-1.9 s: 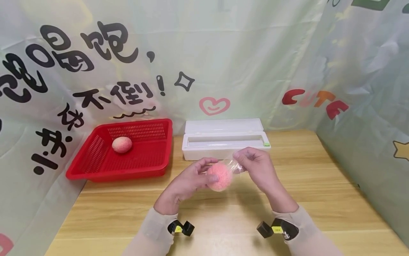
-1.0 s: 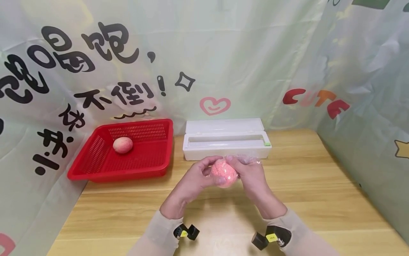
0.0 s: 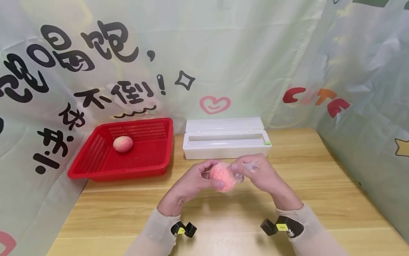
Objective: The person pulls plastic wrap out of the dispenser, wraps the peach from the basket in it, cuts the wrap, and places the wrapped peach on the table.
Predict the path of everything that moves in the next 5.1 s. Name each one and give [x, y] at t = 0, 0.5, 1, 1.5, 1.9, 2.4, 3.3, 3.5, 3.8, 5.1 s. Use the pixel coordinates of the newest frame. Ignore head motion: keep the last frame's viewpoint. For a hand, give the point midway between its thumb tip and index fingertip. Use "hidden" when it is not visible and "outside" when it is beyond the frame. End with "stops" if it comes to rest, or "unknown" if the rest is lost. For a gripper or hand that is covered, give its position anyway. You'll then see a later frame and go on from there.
pink peach in plastic wrap: [222, 177] [225, 183] [224, 181] [222, 171] [221, 169] [221, 167] [218, 170] [218, 170] [218, 171] [212, 168]
left hand: [229, 176] [230, 183] [225, 174] [229, 171] [228, 168] [225, 164] [220, 161] [221, 162] [220, 162] [214, 157]
right hand: [235, 169] [233, 168] [221, 170] [222, 167] [224, 163] [227, 157] [223, 157] [223, 157] [223, 158] [217, 165]

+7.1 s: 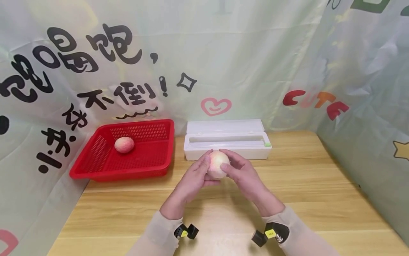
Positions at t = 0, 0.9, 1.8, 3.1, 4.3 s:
pink peach in plastic wrap: [218, 164] [216, 165] [216, 169] [156, 190] [153, 196]
left hand: [215, 153] [221, 163] [222, 166] [159, 187] [149, 186]
right hand: [224, 158] [223, 164] [220, 171] [237, 170] [241, 166]

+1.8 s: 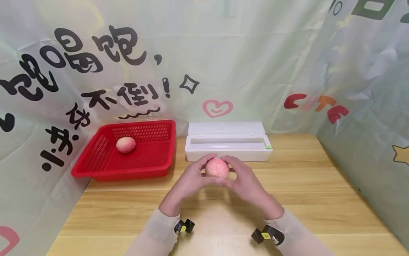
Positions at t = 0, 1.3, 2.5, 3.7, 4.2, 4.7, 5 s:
pink peach in plastic wrap: [217, 170] [158, 190] [159, 198] stops
left hand: [223, 167] [160, 187] [151, 185] [203, 150] [203, 151] [203, 148] [203, 141]
right hand: [221, 172] [237, 172] [242, 168] [263, 147] [262, 151] [263, 147] [262, 143]

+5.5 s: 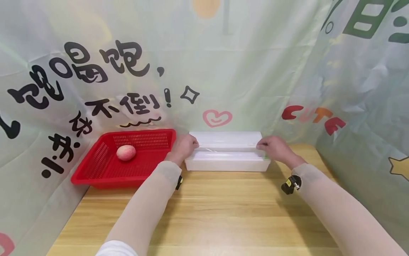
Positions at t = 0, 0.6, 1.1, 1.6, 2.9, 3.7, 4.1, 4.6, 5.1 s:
clear plastic wrap sheet: [228, 151] [229, 146] [229, 143] [231, 139] [233, 129] [233, 126] [234, 126] [235, 129] [236, 132]
left hand: [201, 147] [201, 138] [201, 130] [202, 123] [200, 104] [199, 96] [197, 97] [193, 102] [189, 108]
right hand: [261, 148] [264, 138] [267, 130] [270, 123] [277, 104] [282, 96] [288, 95] [295, 101] [301, 106]

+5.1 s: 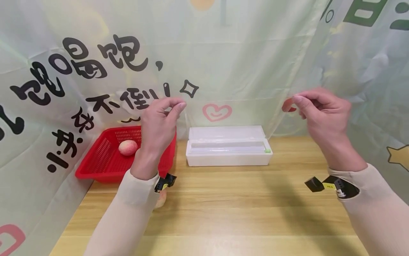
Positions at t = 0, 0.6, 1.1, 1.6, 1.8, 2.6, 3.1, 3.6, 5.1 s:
clear plastic wrap sheet: [235, 124] [235, 133] [231, 175] [233, 201] [232, 202] [234, 203] [228, 202] stops
left hand: [187, 101] [185, 126] [179, 203] [190, 250] [191, 253] [196, 244] [203, 203] [202, 201] [176, 165]
right hand: [298, 97] [304, 117] [297, 203] [294, 249] [291, 250] [299, 249] [264, 197] [263, 194] [257, 183]

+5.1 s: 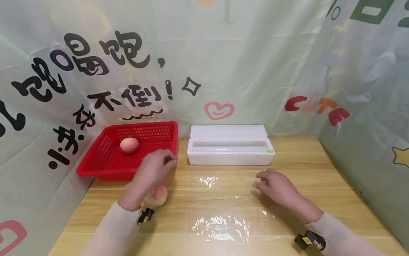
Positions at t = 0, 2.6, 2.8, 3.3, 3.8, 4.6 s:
pink peach: [129, 145] [132, 146] [137, 138] [160, 132] [217, 182] [235, 216]
left hand: [177, 163] [135, 145] [140, 139] [162, 130] [221, 182] [241, 219]
right hand: [259, 182] [260, 199] stops

